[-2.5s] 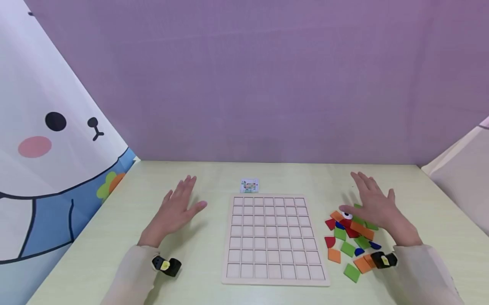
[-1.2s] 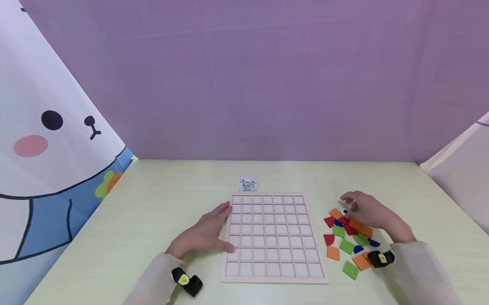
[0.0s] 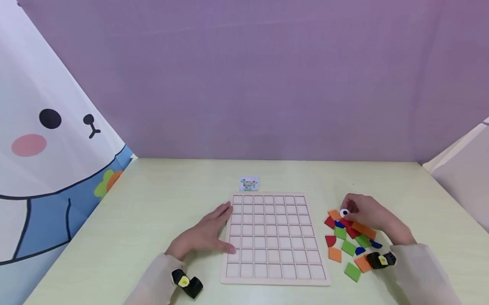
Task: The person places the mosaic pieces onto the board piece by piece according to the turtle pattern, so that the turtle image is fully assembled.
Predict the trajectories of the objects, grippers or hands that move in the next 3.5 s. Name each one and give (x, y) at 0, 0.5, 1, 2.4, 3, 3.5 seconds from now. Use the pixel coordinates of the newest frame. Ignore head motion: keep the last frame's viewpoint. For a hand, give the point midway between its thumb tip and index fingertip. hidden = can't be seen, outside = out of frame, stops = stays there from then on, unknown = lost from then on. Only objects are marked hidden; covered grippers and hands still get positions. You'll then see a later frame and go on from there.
white round eye piece: (345, 213) (341, 213) (333, 214) (295, 218) (276, 215) (263, 212)
right hand: (343, 216) (339, 215) (330, 213) (293, 215) (274, 213) (261, 211)

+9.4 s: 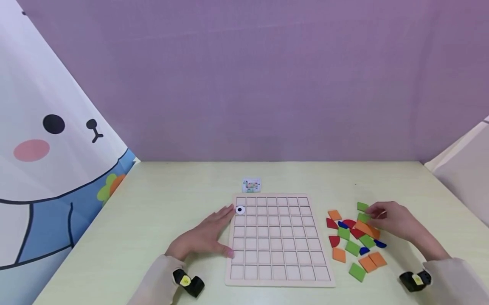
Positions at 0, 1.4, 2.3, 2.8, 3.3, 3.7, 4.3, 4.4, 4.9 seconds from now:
green square tile: (364, 218) (355, 216) (338, 211) (317, 211) (301, 212) (290, 212) (273, 215) (270, 215) (258, 215)
right hand: (365, 220) (355, 220) (336, 213) (316, 211) (300, 210) (289, 211) (273, 213) (270, 213) (258, 214)

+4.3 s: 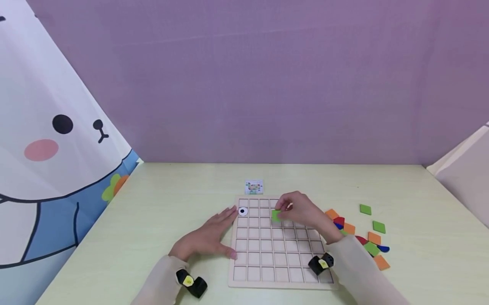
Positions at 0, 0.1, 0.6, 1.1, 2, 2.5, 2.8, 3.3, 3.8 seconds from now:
green square tile: (276, 216) (273, 216) (261, 216) (253, 217) (244, 220) stops
right hand: (276, 215) (273, 215) (261, 215) (252, 216) (245, 219) (242, 221) (244, 220) (252, 221) (271, 219)

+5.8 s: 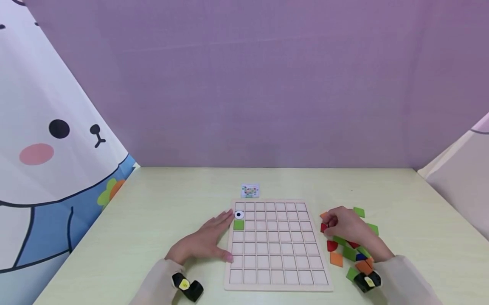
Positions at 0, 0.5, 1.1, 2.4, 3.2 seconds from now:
red quarter-circle tile: (325, 228) (323, 227) (321, 224) (291, 217) hidden
right hand: (323, 230) (321, 232) (320, 229) (290, 220) unknown

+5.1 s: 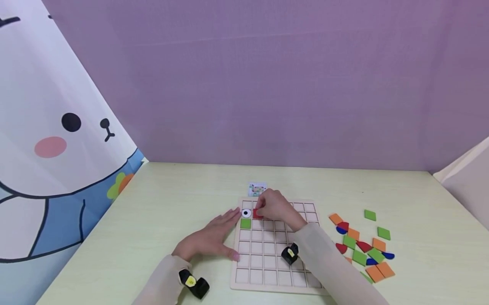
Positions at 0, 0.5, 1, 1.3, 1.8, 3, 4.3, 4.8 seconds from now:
right hand: (254, 213) (254, 214) (254, 214) (255, 215) (258, 215) (310, 218) (345, 241) (346, 244)

